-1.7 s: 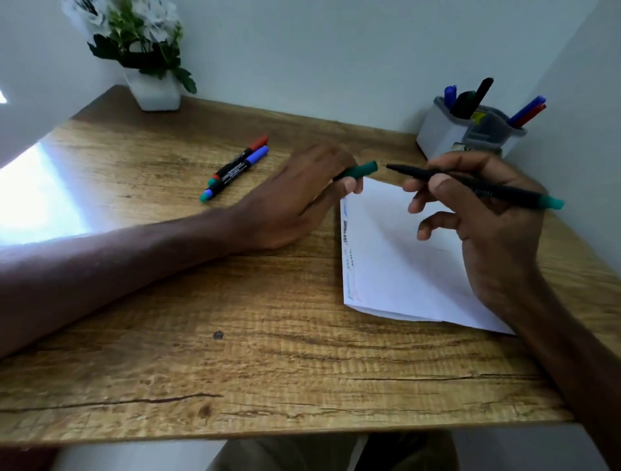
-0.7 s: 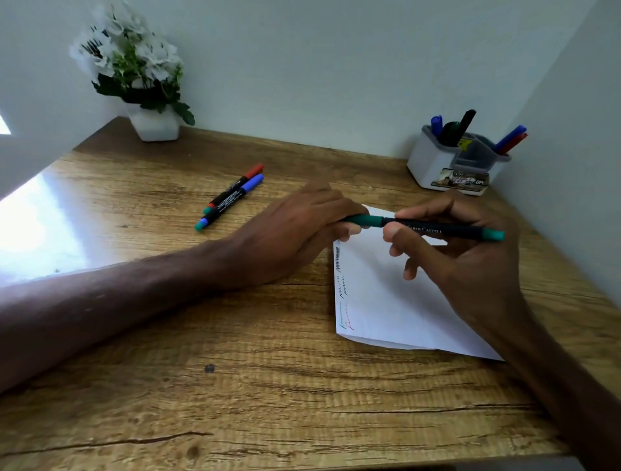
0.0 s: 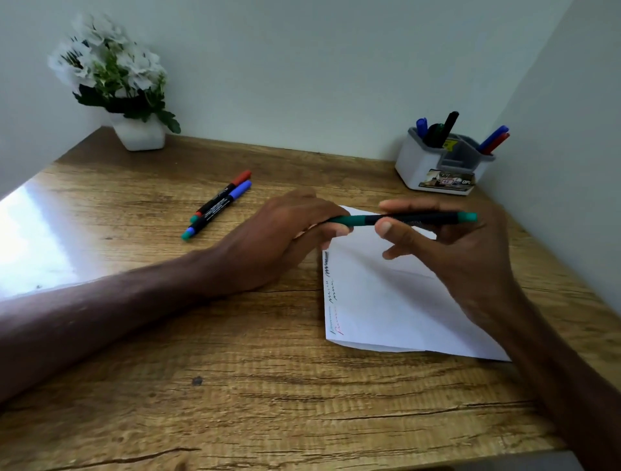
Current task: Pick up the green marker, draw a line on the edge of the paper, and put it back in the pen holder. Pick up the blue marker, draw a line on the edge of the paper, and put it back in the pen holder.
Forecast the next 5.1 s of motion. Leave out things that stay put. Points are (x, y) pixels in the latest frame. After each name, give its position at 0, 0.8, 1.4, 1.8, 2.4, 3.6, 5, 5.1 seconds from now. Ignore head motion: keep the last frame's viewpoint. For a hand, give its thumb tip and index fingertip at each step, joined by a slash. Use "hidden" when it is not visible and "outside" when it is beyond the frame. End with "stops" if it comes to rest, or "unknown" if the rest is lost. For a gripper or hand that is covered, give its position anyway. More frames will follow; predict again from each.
green marker with black barrel: (415, 218) (461, 171) (521, 87) (487, 127) (486, 130) (483, 144) stops
green marker cap: (348, 220) (457, 157) (542, 57) (505, 98) (505, 101) (488, 139) stops
blue marker with black barrel: (216, 210) (216, 210) (216, 210) (216, 210) (216, 210) (216, 210) (271, 213) (273, 212)
blue marker cap: (240, 189) (240, 189) (240, 189) (240, 189) (240, 189) (240, 189) (284, 208) (288, 208)
left hand: (341, 222)/(347, 222) (396, 199)/(394, 209) (385, 196)/(388, 210) (383, 195)/(387, 208) (384, 195)/(390, 209) (368, 186)/(374, 199) (296, 207)/(274, 206) (297, 204)/(276, 207)
right hand: (389, 227)/(389, 201) (454, 180)/(463, 153) (521, 79)/(534, 67) (494, 117)/(503, 103) (494, 119)/(507, 103) (386, 205)/(374, 217) (369, 230)/(351, 240) (369, 230)/(351, 240)

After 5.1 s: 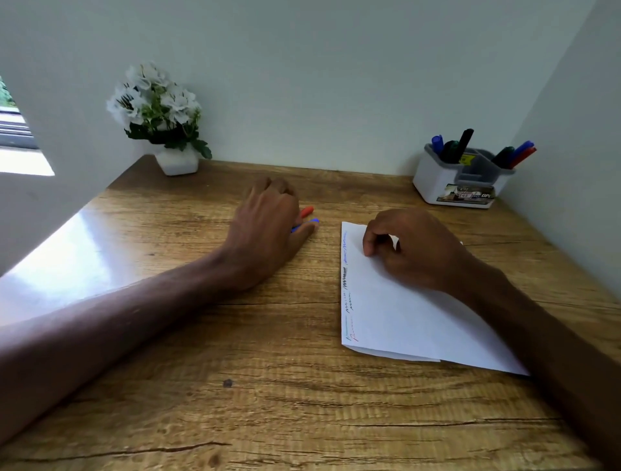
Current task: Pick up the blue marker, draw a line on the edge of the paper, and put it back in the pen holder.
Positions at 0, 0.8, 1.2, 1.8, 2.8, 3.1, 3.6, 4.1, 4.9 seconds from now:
blue marker with black barrel: (295, 229) (358, 224) (373, 221) (380, 228) (423, 203) (435, 232) (407, 250) (405, 253) (400, 253)
blue marker cap: (309, 224) (330, 191) (340, 209) (347, 219) (328, 208) (332, 214) (339, 232) stops
left hand: (317, 221)/(297, 224) (335, 188)/(342, 201) (347, 212)/(344, 208) (353, 220)/(355, 224) (346, 216)/(324, 230) (352, 253)/(343, 230) (353, 269)/(350, 244) (351, 268)/(349, 243) (347, 266)/(349, 242)
right hand: (387, 245)/(368, 254) (381, 193)/(357, 222) (364, 221)/(355, 227) (355, 229)/(360, 243) (418, 209)/(397, 199) (407, 220)/(386, 234) (369, 278)/(363, 273) (367, 279)/(361, 281) (364, 276)/(357, 278)

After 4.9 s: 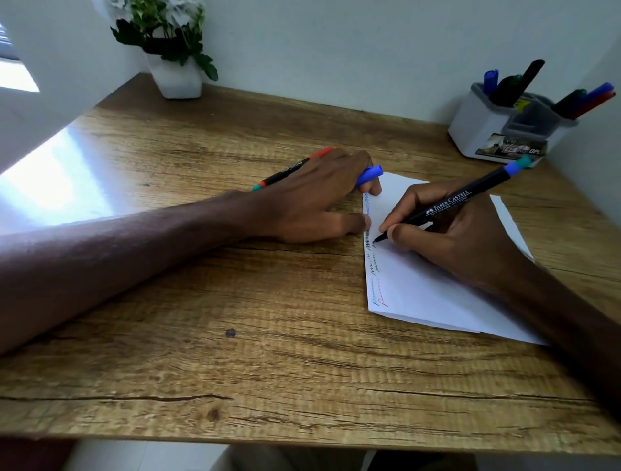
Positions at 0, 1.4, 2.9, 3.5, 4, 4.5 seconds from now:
blue marker with black barrel: (451, 200) (449, 192) (484, 154) (452, 169) (437, 145) (452, 144)
blue marker cap: (370, 174) (369, 175) (376, 154) (386, 173) (382, 142) (440, 129)
left hand: (371, 216)/(375, 189) (368, 214)/(369, 194) (368, 162)/(380, 151) (381, 178)/(380, 182) (381, 152)/(383, 143) (432, 158)/(423, 136)
right hand: (391, 228)/(384, 230) (390, 215)/(387, 218) (455, 155)/(442, 145) (425, 178)/(416, 162) (454, 149)/(426, 143) (439, 154)/(432, 134)

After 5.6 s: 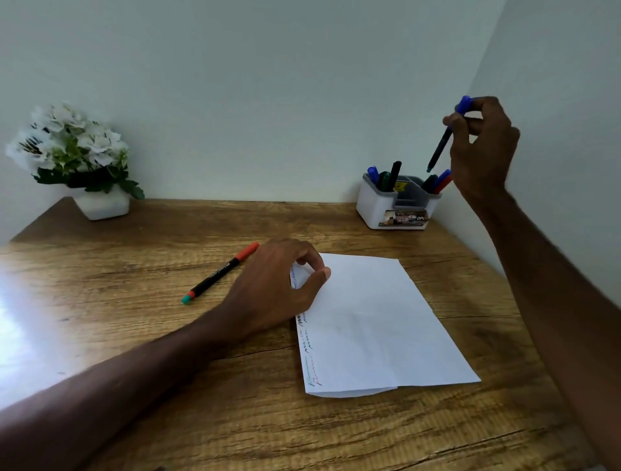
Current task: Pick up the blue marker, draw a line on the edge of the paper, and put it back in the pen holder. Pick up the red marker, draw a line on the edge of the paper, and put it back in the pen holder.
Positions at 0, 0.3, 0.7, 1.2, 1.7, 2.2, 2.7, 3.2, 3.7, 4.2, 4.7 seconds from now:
blue marker with black barrel: (448, 134) (434, 153) (442, 144) (440, 156) (438, 169) (437, 180) stops
blue marker cap: (463, 106) (445, 127) (458, 121) (452, 140) (446, 158) (440, 175) stops
red marker with black barrel: (222, 273) (222, 273) (222, 273) (222, 273) (222, 273) (222, 273) (263, 245) (299, 244) (322, 258) (319, 257) (341, 253)
red marker cap: (247, 252) (247, 252) (247, 252) (247, 252) (247, 252) (247, 252) (281, 214) (271, 216) (294, 257) stops
left hand: (331, 269)/(322, 268) (328, 269)/(321, 269) (328, 269)/(321, 268) (327, 268)/(321, 267) (323, 263)/(320, 263) (248, 258)/(228, 231) (269, 226)/(272, 233) (289, 235)/(287, 230) (296, 259)/(296, 248) (294, 259)/(295, 248) (283, 262)/(289, 256)
right hand: (458, 113)/(463, 109) (441, 133)/(445, 129) (453, 129)/(454, 126) (435, 159)/(438, 155) (413, 179)/(418, 171) (309, 265)/(322, 274) (310, 258)/(320, 267) (303, 257)/(295, 259) (300, 264)/(293, 256) (300, 261)/(294, 251) (332, 238)/(324, 248)

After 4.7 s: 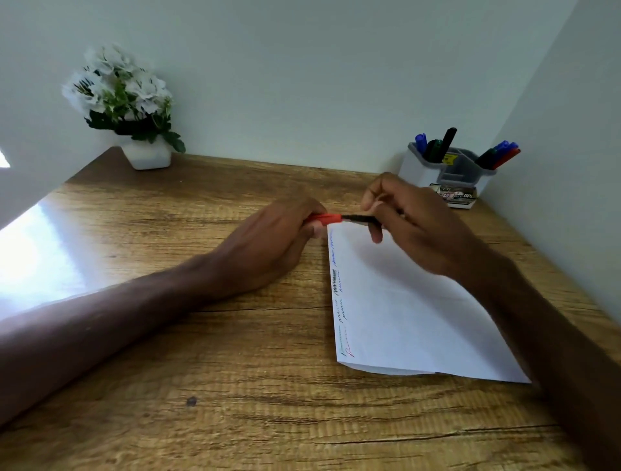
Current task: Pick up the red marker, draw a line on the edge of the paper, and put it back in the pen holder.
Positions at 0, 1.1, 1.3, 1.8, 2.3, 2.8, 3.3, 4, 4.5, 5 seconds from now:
red marker with black barrel: (379, 221) (379, 241) (375, 243) (366, 248) (366, 245) (367, 244) (366, 241) (384, 225) (393, 214) (395, 192)
left hand: (319, 224)/(325, 219) (334, 291)/(331, 241) (334, 287)/(328, 240) (334, 290)/(331, 239) (335, 290)/(330, 240) (334, 287)/(327, 240) (340, 288)/(329, 240) (334, 251)/(328, 233) (318, 218)/(321, 209) (320, 222)/(324, 199)
right hand: (373, 204)/(362, 214) (354, 251)/(347, 249) (353, 257)/(349, 258) (348, 258)/(346, 261) (347, 254)/(344, 258) (348, 251)/(346, 255) (348, 250)/(347, 253) (362, 230)/(356, 230) (368, 209)/(365, 200) (390, 187)/(375, 187)

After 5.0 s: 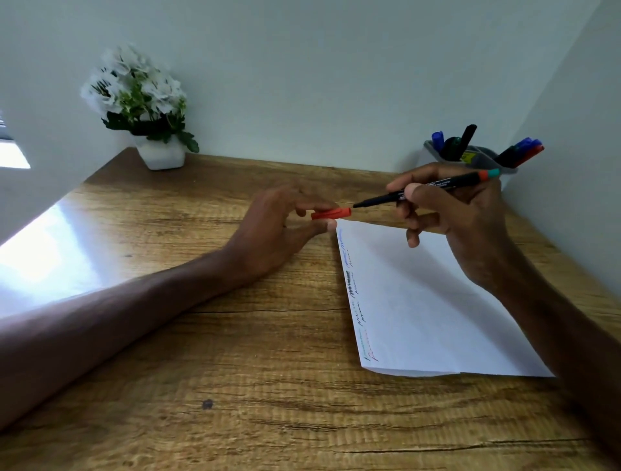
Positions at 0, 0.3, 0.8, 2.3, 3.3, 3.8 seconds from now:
red marker with black barrel: (427, 189) (427, 191) (412, 197) (373, 217) (545, 139) (531, 112)
red marker cap: (332, 214) (336, 216) (338, 217) (336, 218) (581, 110) (559, 82)
left hand: (335, 222)/(340, 198) (335, 226)/(341, 201) (339, 226)/(344, 202) (343, 224)/(346, 202) (409, 253)/(414, 237) (411, 251)/(415, 236)
right hand: (408, 186)/(393, 186) (405, 189)/(392, 186) (398, 195)/(391, 192) (363, 218)/(357, 203) (558, 123)/(564, 118) (548, 89)/(556, 90)

